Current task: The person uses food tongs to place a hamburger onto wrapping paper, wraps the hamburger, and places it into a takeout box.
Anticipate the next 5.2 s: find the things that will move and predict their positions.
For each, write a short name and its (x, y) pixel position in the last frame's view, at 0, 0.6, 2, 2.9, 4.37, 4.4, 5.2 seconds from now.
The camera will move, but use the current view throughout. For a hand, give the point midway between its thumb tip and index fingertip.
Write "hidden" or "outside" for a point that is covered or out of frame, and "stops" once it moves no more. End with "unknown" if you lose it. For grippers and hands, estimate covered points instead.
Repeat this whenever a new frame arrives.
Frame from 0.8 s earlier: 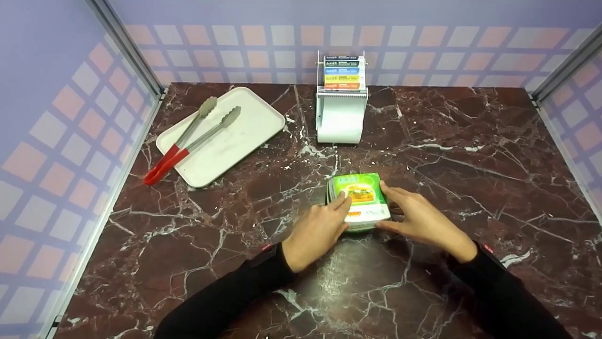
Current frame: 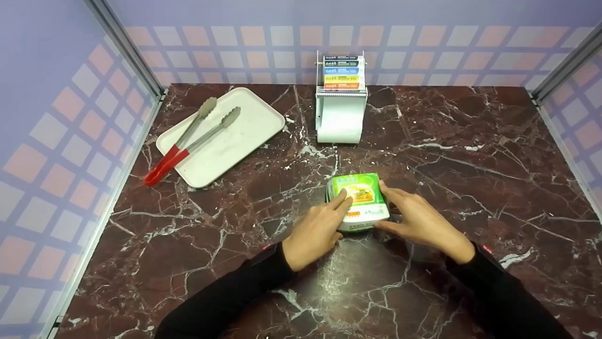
green and white burger box: (357, 202) (358, 202) (359, 195) (356, 189) stops
left hand: (342, 212) (346, 213) (339, 203) (342, 185) (344, 178) (344, 178) (341, 171)
right hand: (373, 199) (373, 199) (373, 197) (369, 183) (359, 175) (359, 175) (365, 171)

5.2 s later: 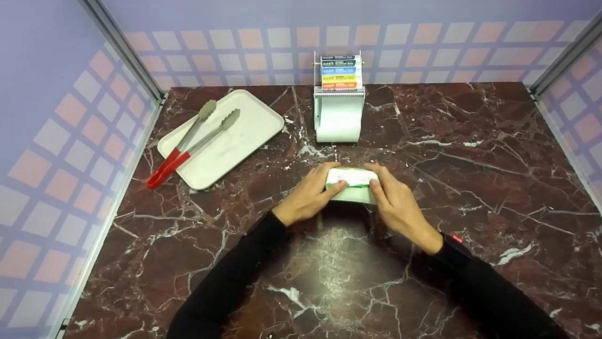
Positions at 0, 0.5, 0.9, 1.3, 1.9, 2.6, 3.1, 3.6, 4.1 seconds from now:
left hand: (340, 169) (340, 171) (340, 171) (339, 183) (338, 174) (339, 186) stops
right hand: (364, 169) (361, 176) (359, 182) (359, 183) (367, 179) (366, 184) stops

